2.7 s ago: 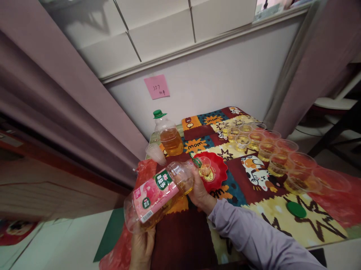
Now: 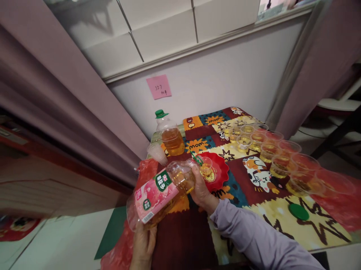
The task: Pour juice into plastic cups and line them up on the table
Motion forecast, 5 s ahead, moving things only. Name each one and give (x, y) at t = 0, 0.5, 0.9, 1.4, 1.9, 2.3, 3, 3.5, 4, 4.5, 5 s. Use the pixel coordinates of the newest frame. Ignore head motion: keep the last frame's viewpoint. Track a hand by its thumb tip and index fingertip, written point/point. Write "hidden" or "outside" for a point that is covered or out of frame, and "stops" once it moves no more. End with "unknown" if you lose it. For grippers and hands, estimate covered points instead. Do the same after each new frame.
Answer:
open juice bottle with pink label: (162, 193) (170, 193) (165, 191) (166, 188) (161, 191) (160, 193) (162, 194) (164, 194) (167, 196) (166, 200) (168, 199)
clear plastic cup: (207, 170) (207, 170) (207, 170) (205, 168) (206, 167) (217, 152) (255, 147) (252, 146) hidden hidden hidden
left hand: (157, 211)/(149, 194) (143, 210)/(147, 195) (157, 212)/(143, 188) (166, 212)/(145, 184) (163, 213)/(141, 187) (163, 213)/(140, 187) (163, 211)/(140, 187) (165, 212)/(140, 188) (168, 218)/(141, 193) (169, 223)/(138, 197) (171, 225)/(140, 197)
right hand: (193, 165)/(184, 165) (186, 170)/(185, 164) (177, 173)/(179, 166) (194, 169)/(199, 154) (202, 169)/(204, 158) (213, 153)/(216, 145) (248, 152)/(254, 148) (246, 151)/(257, 147) (200, 150)/(200, 149) (155, 157)/(154, 155) (158, 153)/(158, 154)

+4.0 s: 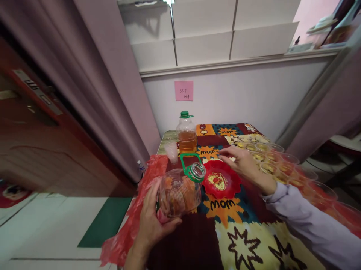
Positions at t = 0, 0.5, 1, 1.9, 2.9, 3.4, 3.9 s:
open juice bottle with pink label: (180, 192) (180, 195) (181, 195) (180, 189) (192, 186) (183, 191) (185, 190)
clear plastic cup: hidden hidden (172, 151) (219, 175) (222, 175) stops
left hand: (176, 214)/(158, 182) (178, 220)/(156, 185) (179, 221)/(157, 186) (178, 211)/(159, 179) (193, 211)/(175, 173) (147, 199)/(151, 195) unknown
right hand: (219, 155)/(218, 154) (170, 153)/(169, 151) (173, 150)/(172, 151) (221, 176)/(220, 178) (203, 187)/(198, 170) (207, 178)/(203, 168) (210, 176)/(205, 167)

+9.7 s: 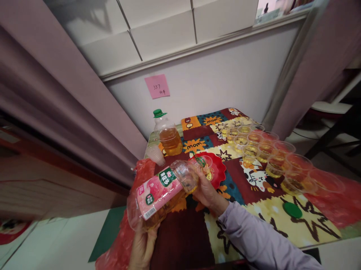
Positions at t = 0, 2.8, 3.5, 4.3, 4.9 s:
open juice bottle with pink label: (162, 191) (165, 191) (168, 189) (171, 188) (167, 188)
right hand: (193, 167)/(183, 168) (190, 171)/(186, 164) (178, 179)/(179, 168) (203, 166)/(208, 153) (201, 166)/(205, 156)

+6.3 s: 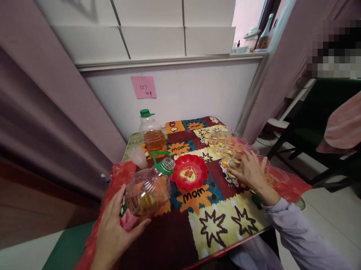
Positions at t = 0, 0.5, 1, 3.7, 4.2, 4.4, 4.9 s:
open juice bottle with pink label: (148, 191) (148, 192) (149, 191) (144, 201) (147, 198) (146, 198) (149, 198)
stack of clear plastic cups: (138, 157) (138, 157) (138, 157) hidden hidden (155, 162) (153, 162)
left hand: (146, 213)/(123, 187) (144, 212)/(122, 187) (145, 211)/(123, 186) (144, 228)/(112, 199) (143, 224)/(115, 198) (143, 223)/(115, 198) (146, 224)/(119, 197)
right hand: (229, 167)/(237, 162) (229, 172)/(236, 161) (215, 187)/(216, 176) unknown

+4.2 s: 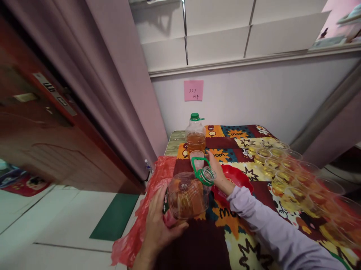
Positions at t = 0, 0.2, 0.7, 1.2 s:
clear plastic cup: hidden hidden (195, 156) (207, 149)

